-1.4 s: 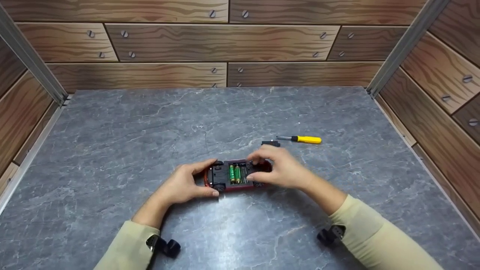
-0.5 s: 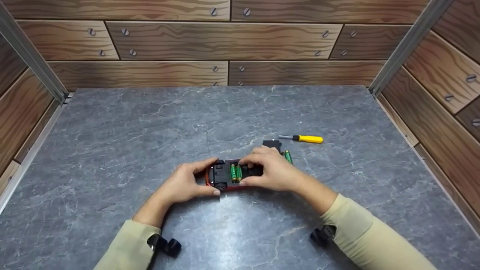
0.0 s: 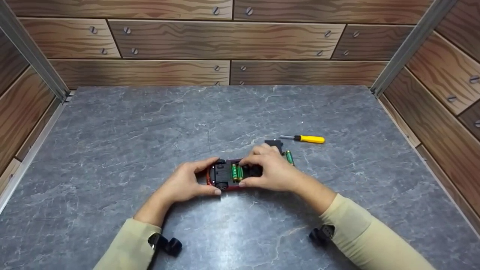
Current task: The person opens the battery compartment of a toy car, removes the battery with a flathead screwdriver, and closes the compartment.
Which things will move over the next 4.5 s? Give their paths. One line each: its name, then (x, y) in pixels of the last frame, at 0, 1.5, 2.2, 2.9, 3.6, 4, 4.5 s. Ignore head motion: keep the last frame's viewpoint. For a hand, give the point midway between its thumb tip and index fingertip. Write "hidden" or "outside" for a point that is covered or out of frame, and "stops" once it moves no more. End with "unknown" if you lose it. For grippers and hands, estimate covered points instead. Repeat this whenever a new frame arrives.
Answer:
green AA battery: (240, 173) (241, 172) (261, 157) (291, 150) (298, 156) stops
right hand: (246, 177) (246, 177) (266, 162) (296, 155) (302, 160) stops

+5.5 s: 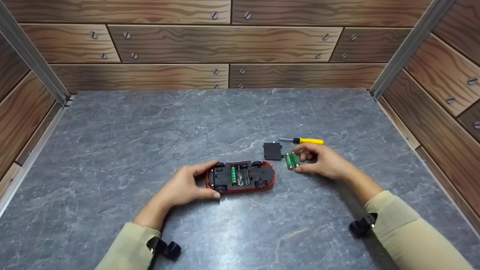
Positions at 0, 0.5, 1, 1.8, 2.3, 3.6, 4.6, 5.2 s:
right hand: (299, 164) (299, 164) (299, 164) (305, 154) (278, 157) (241, 178) stops

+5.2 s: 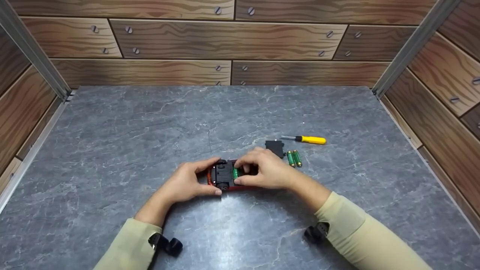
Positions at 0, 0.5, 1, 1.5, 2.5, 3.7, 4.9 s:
green AA battery: (235, 173) (236, 174) (236, 174) (237, 173) (256, 159) (306, 152) (306, 158)
right hand: (243, 178) (243, 179) (243, 179) (244, 178) (261, 164) (311, 156) (309, 162)

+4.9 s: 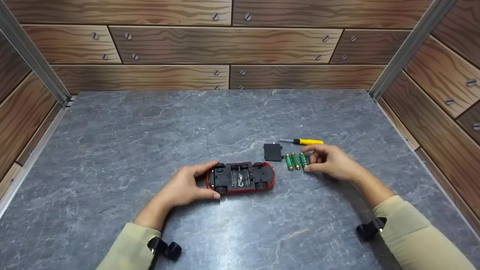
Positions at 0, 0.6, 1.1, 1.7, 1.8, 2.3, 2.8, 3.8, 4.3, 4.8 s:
right hand: (308, 165) (307, 165) (307, 165) (307, 165) (307, 165) (306, 165) (310, 158) (282, 154) stops

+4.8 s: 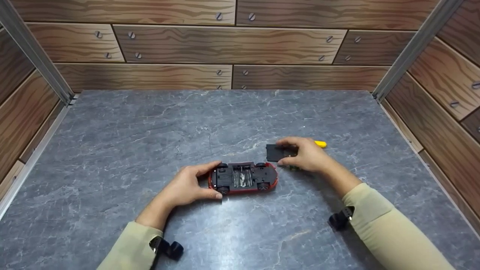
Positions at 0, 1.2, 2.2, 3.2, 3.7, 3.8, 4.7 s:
black battery cover: (275, 152) (276, 152) (272, 146) (245, 173) (244, 175) stops
right hand: (283, 157) (283, 155) (282, 150) (256, 174) (254, 177) stops

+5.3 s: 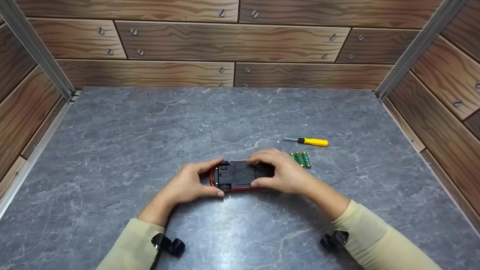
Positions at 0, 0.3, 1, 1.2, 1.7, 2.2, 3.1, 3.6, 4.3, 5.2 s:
right hand: (256, 176) (260, 174) (258, 176) (258, 175) (263, 170) (280, 174) (280, 180) (280, 180) (279, 181) (283, 174)

